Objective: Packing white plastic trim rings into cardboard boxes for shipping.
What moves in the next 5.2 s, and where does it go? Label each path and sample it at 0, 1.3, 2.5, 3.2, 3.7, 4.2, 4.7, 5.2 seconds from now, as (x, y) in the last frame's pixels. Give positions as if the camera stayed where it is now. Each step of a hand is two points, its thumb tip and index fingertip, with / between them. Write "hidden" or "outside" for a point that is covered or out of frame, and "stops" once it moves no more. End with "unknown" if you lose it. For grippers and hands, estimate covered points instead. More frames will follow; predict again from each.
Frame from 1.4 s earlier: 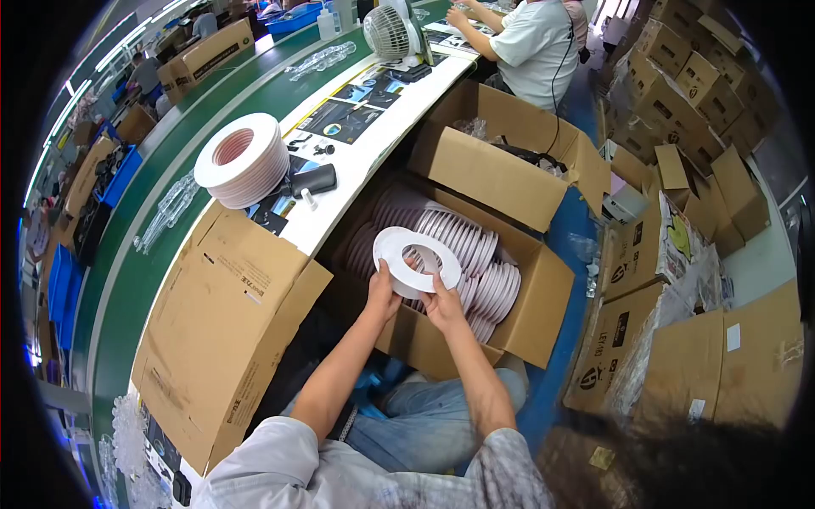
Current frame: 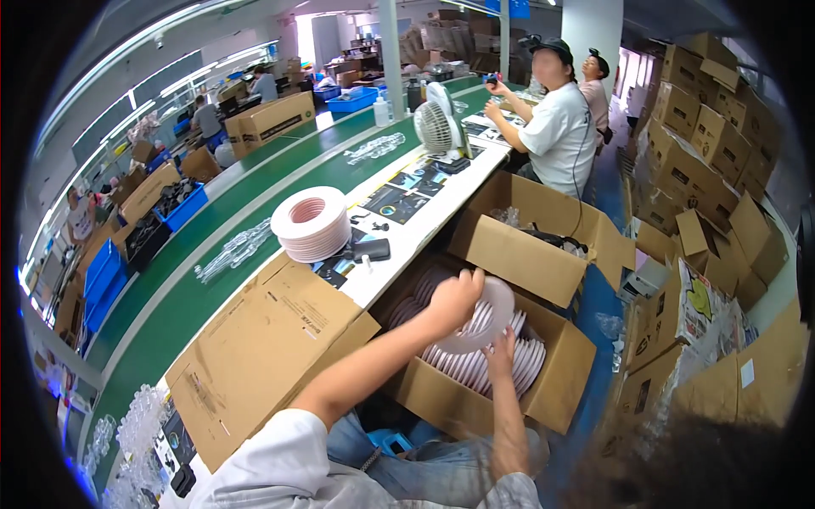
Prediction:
pair of white plastic rings: (474, 314) (316, 207) stops
white plastic ring: hidden hidden hidden hidden hidden (456, 356) (443, 345) (440, 331)
left hand: (468, 294)/(470, 285) (302, 216)/(292, 217) (453, 384)/(448, 365) unknown
right hand: (497, 335)/(505, 324) (487, 342)/(484, 345) (500, 372)/(502, 371) (477, 347)/(480, 348) (491, 348)/(493, 349) (486, 341)/(482, 344) (501, 341)/(495, 341) (498, 340)/(494, 336)

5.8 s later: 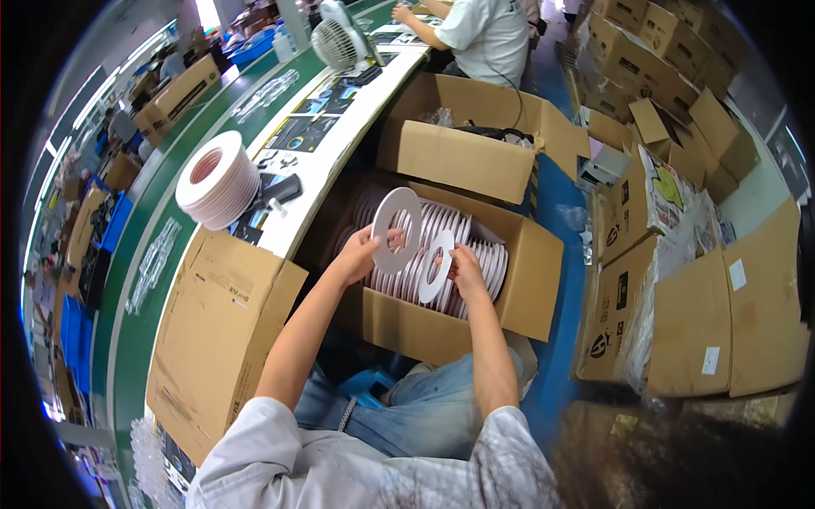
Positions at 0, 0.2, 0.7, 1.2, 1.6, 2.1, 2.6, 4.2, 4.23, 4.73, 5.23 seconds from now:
white plastic ring: (396, 230) (393, 248) (391, 261) (368, 267) (367, 274) (367, 278) (364, 281) (391, 248) (386, 245) (401, 254) (397, 205)
white plastic ring: (437, 266) (430, 263) (430, 262) (444, 220) (458, 240) (479, 237) (466, 236) (480, 233) (462, 228) (485, 234) (435, 259)
left hand: (382, 231)/(397, 229) (378, 235)/(390, 242) (391, 265)/(395, 258) (368, 266)/(368, 269) (368, 271)/(368, 276) (368, 271)/(367, 277) (363, 276)/(365, 280) (384, 265)/(381, 262) (383, 265)/(380, 261) (394, 269)/(393, 264) (403, 245)/(397, 235)
right hand: (454, 249)/(447, 244) (447, 246)/(441, 242) (446, 246)/(440, 242) (468, 241)/(465, 216) (469, 236)/(461, 234) (475, 242)/(478, 232) (476, 238)/(471, 228) (443, 254)/(447, 245) (431, 263)/(434, 255) (440, 261)/(444, 258) (431, 271)/(430, 275)

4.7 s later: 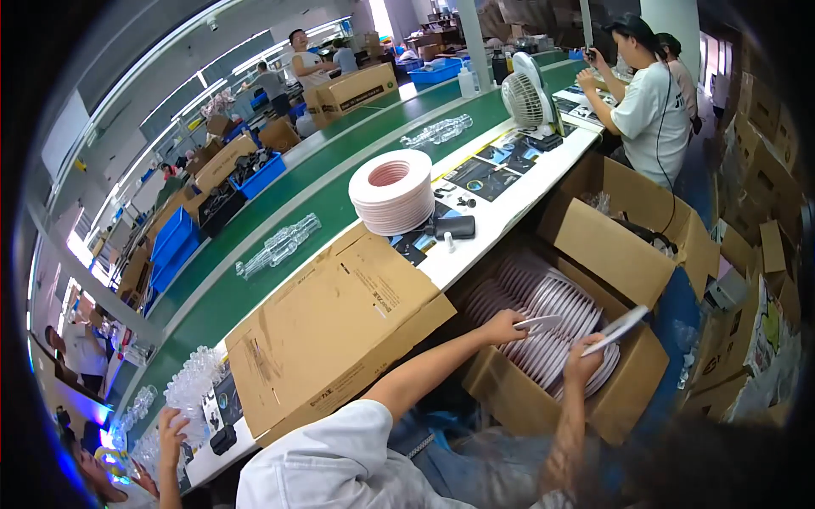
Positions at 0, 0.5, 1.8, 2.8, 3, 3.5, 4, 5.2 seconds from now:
white plastic ring: (537, 323) (554, 279) (518, 321) (531, 317) (543, 326) (554, 327) (569, 275) hidden
white plastic ring: (615, 331) (562, 338) (569, 325) (537, 314) (538, 322) (549, 323) (578, 277) (379, 167)
left hand: (526, 334)/(526, 329) (546, 317)/(544, 306) (515, 313)/(510, 315) (505, 303)/(519, 306) (524, 316)/(537, 316) (535, 330)/(536, 298) (553, 257)/(568, 231) (363, 167)/(357, 163)
right hand: (569, 342)/(573, 341) (554, 347)/(552, 351) (573, 325)/(566, 331) (537, 335)/(568, 327) (542, 333)/(578, 324) (562, 327)/(571, 324) (559, 319)/(554, 302) (541, 338)/(534, 335)

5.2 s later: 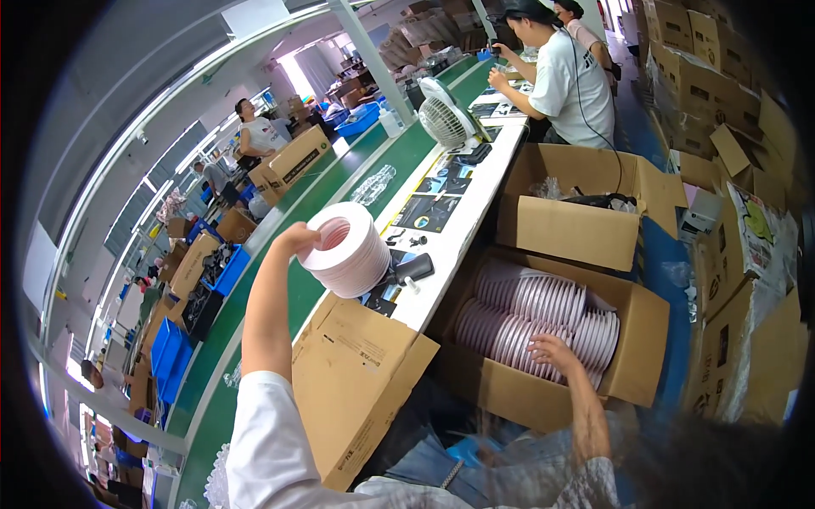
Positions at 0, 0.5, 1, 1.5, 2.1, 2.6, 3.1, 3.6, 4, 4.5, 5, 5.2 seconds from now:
white plastic ring: hidden hidden hidden (545, 351) (521, 346) (508, 348) (499, 344) (493, 346) (497, 348) (508, 341) (538, 315) (538, 312)
white plastic ring: hidden hidden (559, 359) (556, 349) (560, 343) (560, 324) (561, 320) (565, 305) (557, 330) (604, 308) (589, 299) (558, 312)
left hand: (319, 239)/(313, 237) (321, 247)/(306, 242) (400, 215)/(381, 194) (532, 368)/(528, 351) (498, 331)/(514, 340) (492, 331)/(507, 341) (484, 328)/(499, 336) (479, 330)/(493, 339) (484, 333)/(498, 342) (494, 328)/(506, 340) (529, 304)/(525, 316) (532, 298)/(527, 316)
right hand: (537, 341)/(530, 340) (545, 348)/(544, 353) (558, 347)/(561, 353) (556, 332)/(561, 330) (570, 323)/(566, 324) (578, 325)/(573, 314) (575, 330)/(573, 302) (575, 337)/(581, 302) (580, 330)/(570, 323) (600, 315)/(598, 315) (572, 322)/(575, 324) (572, 318)/(574, 316)

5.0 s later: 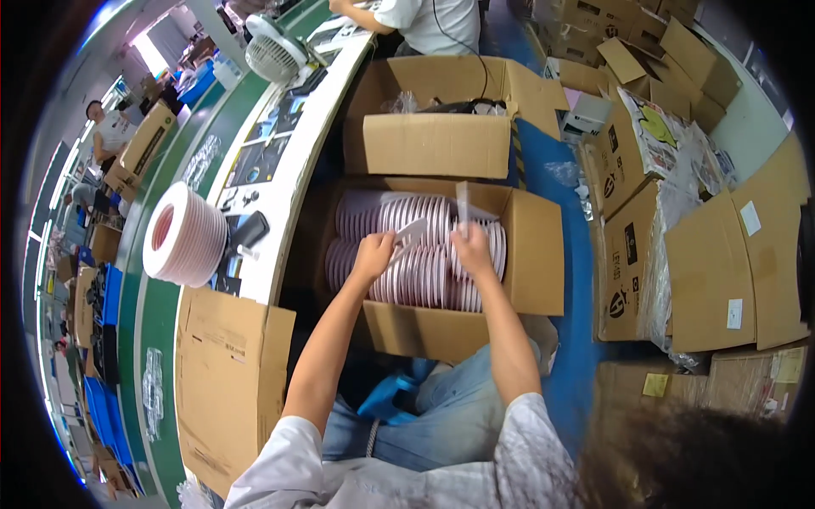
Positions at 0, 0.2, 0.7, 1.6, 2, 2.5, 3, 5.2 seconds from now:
white plastic ring: (406, 238) (405, 234) (403, 241) (415, 225) (414, 225) (367, 261) (386, 254) hidden
white plastic ring: (462, 211) (428, 231) (421, 231) (437, 245) (430, 247) (407, 231) (386, 251) (158, 220)
left hand: (392, 229)/(392, 241) (395, 221)/(394, 241) (386, 235)/(390, 245) (403, 253)/(393, 248) (384, 240)/(381, 236) (330, 261)/(356, 256) (354, 253)/(374, 246) (282, 131)/(278, 99)
right hand: (446, 239)/(452, 241) (445, 235)/(447, 232) (432, 251)/(437, 243) (417, 260)/(419, 255) (414, 258)/(414, 258) (443, 233)/(421, 230) (429, 251)/(452, 230) (436, 266)/(442, 271)

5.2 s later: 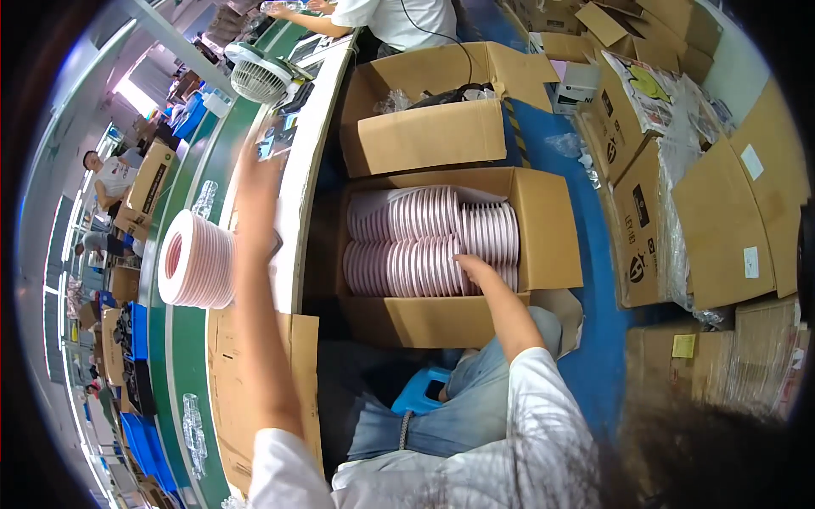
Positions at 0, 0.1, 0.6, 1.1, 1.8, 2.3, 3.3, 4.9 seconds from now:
white plastic ring: hidden hidden hidden (436, 270) (410, 248) (403, 262) (399, 267) (405, 227)
white plastic ring: hidden hidden (451, 262) (446, 254) (444, 237) (440, 206) (433, 208) (481, 192)
left hand: (273, 153)/(263, 124) (391, 208)/(380, 177) (422, 294)/(419, 287) (436, 285)/(430, 274) (414, 259)/(420, 259) (377, 266)/(399, 262) (394, 271)/(401, 263) (405, 240)/(401, 242)
right hand: (451, 256)/(458, 260) (452, 257)/(459, 260) (446, 266)/(453, 257) (435, 248)/(449, 238) (464, 214)/(456, 215) (448, 231)/(453, 202) (431, 241)/(430, 225) (454, 226)/(459, 215)

